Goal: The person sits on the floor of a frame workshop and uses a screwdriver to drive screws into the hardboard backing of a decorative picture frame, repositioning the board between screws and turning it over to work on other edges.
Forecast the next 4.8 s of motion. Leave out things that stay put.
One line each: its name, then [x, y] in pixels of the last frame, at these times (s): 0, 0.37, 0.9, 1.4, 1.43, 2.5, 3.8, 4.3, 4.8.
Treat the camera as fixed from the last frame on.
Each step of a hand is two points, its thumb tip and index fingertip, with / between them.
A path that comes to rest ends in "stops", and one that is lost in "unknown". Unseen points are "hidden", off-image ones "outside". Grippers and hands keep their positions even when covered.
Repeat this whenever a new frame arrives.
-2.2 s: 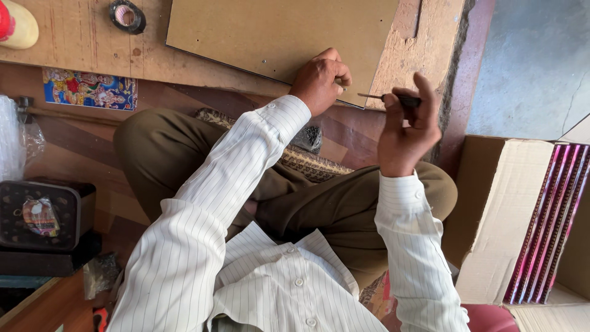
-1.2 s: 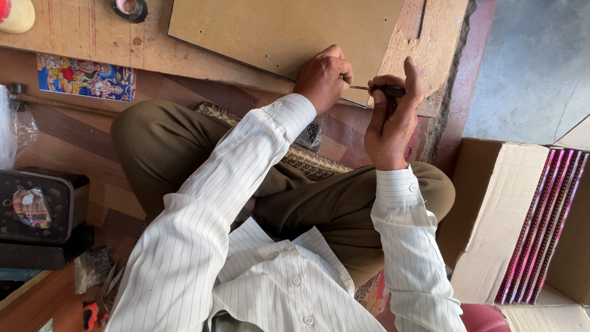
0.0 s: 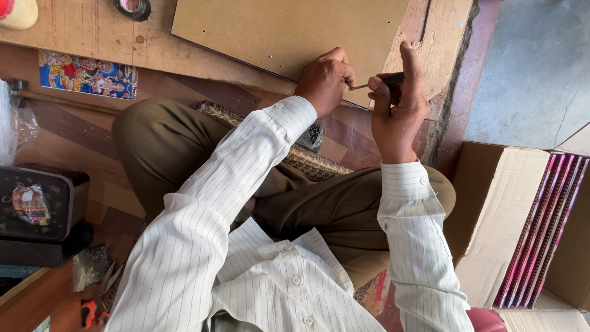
left hand: [343, 84]/[347, 88] [344, 86]/[348, 87] [343, 86]/[348, 86] [344, 85]/[348, 87] [344, 85]/[348, 87] [356, 92]/[359, 85] [362, 85]/[361, 79] stops
right hand: [380, 77]/[406, 48] [374, 75]/[399, 61] [370, 76]/[409, 45] [375, 76]/[412, 51] [375, 77]/[408, 51] [375, 75]/[384, 76] [385, 67]/[386, 52] [379, 66]/[382, 49] [376, 68]/[390, 72]

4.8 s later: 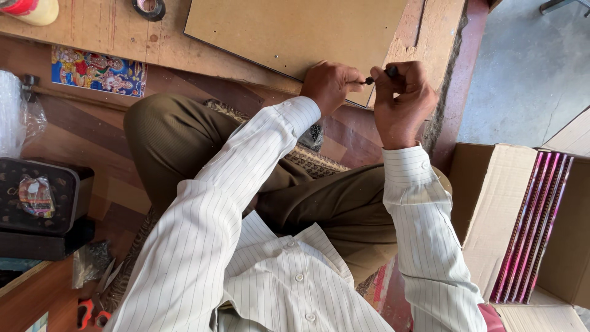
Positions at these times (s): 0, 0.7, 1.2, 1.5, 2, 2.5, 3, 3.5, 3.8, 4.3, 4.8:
picture frame with hardboard backing: [295, 33] [295, 34] [296, 30] [294, 34] [297, 28] [300, 29] [336, 38] [341, 40] [344, 47] [338, 4] [340, 21]
black-handled screwdriver: [371, 79] [372, 79] [373, 76] [374, 81] [378, 78] [379, 100] [396, 118] [359, 143] [330, 124] [354, 142] [322, 129]
left hand: [363, 85]/[361, 82] [360, 83]/[361, 84] [355, 79]/[358, 83] [359, 88]/[362, 82] [355, 78]/[359, 71] [210, 20]/[189, 4] [281, 87]/[272, 89] [292, 89]/[285, 93] [295, 88]/[287, 92] [294, 81]/[289, 91] [292, 80]/[285, 95]
right hand: [376, 69]/[389, 74] [381, 66]/[391, 65] [383, 73]/[388, 57] [386, 74]/[389, 67] [395, 68]/[402, 62] [369, 98]/[371, 94] [351, 116]/[352, 116] [319, 138]/[323, 139] [323, 124]/[322, 123] [315, 132]/[318, 132] [320, 131]/[317, 128]

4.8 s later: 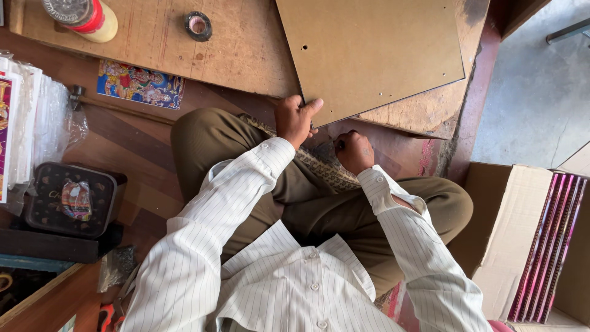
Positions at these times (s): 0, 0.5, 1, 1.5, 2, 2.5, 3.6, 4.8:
black-handled screwdriver: [341, 145] [363, 142] [358, 128] [358, 114] [356, 114] [355, 107] [366, 103] [355, 97]
left hand: [320, 99]/[312, 113] [329, 105]/[310, 106] [325, 105]/[306, 111] [327, 103]/[309, 106] [327, 103]/[308, 106] [325, 104]/[309, 104] [326, 102]/[311, 92] [325, 101]/[308, 89]
right hand: [339, 147]/[336, 143] [346, 142]/[344, 135] [342, 123]/[341, 117] [341, 116]/[339, 107] [339, 116]/[339, 109] [337, 111]/[340, 106] [362, 97]/[382, 73] [349, 94]/[360, 75]

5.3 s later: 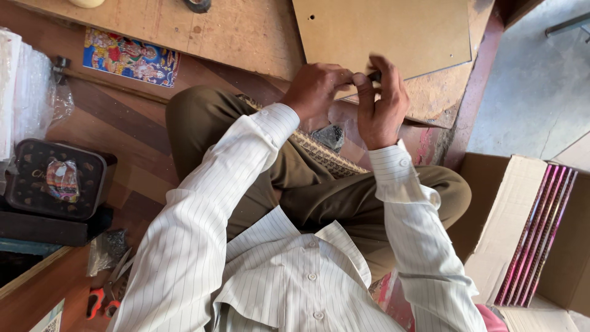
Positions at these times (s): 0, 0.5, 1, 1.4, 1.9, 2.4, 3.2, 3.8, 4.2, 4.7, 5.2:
black-handled screwdriver: [369, 78] [367, 77] [361, 79] [367, 88] [356, 79] [356, 78] [357, 78] [355, 80] stops
right hand: [362, 77]/[374, 63] [366, 83]/[383, 63] [371, 73]/[372, 58] [356, 75]/[366, 84] [368, 68]/[370, 64] [367, 72]/[368, 53] [362, 65]/[371, 66] [360, 73]/[373, 73] [366, 71]/[372, 64] [363, 64]/[373, 71] [365, 74]/[370, 62]

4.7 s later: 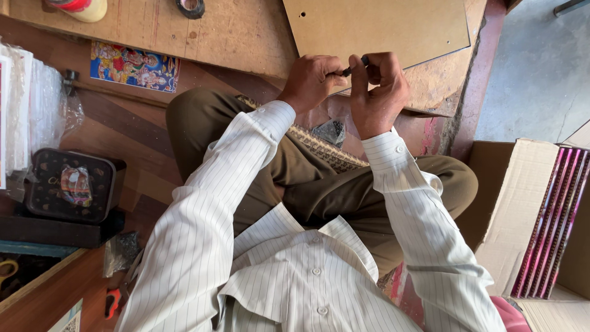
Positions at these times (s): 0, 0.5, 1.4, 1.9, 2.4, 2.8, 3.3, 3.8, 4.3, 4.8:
picture frame with hardboard backing: [376, 30] [375, 28] [375, 28] [373, 17] [367, 14] [344, 20] [338, 33] [343, 26] [347, 20] [345, 11]
black-handled screwdriver: [348, 71] [345, 69] [346, 71] [367, 67] [353, 101] [409, 73] [372, 142] [364, 145] stops
left hand: [345, 78]/[337, 74] [343, 78]/[336, 75] [342, 79]/[339, 75] [343, 80]/[347, 70] outside [269, 28]/[251, 12] [279, 72]/[263, 62] [289, 79]/[302, 71] [328, 83]/[321, 81] [325, 78]/[333, 81]
right hand: [355, 55]/[366, 61] [358, 65]/[361, 53] [357, 65]/[362, 53] [387, 64]/[395, 53] [341, 95]/[347, 90] [400, 79]/[400, 62] [333, 133]/[333, 132] [331, 139]/[333, 137] stops

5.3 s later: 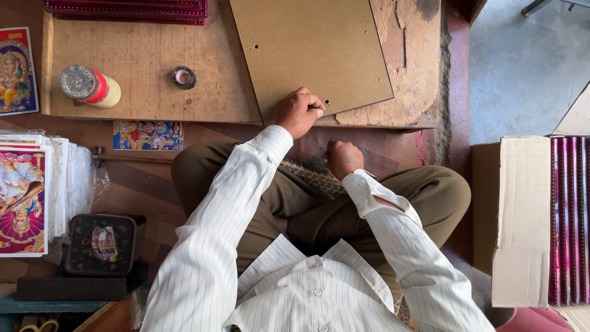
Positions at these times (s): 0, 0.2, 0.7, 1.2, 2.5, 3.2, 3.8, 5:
picture frame with hardboard backing: [312, 51] [311, 53] [310, 55] [310, 55] [311, 65] stops
black-handled screwdriver: [352, 145] [349, 135] [349, 119] [344, 120] [354, 141] [374, 116] [366, 93] [348, 92]
left hand: [321, 112]/[321, 110] [324, 113]/[323, 108] [325, 117]/[326, 111] [322, 116]/[325, 110] [321, 104]/[319, 104] stops
right hand: [330, 157]/[330, 154] [334, 134]/[334, 132] [334, 116]/[341, 108] [329, 116]/[336, 109] [368, 125]/[373, 108] [383, 99]/[390, 83] [368, 91]/[378, 58] [343, 91]/[351, 71]

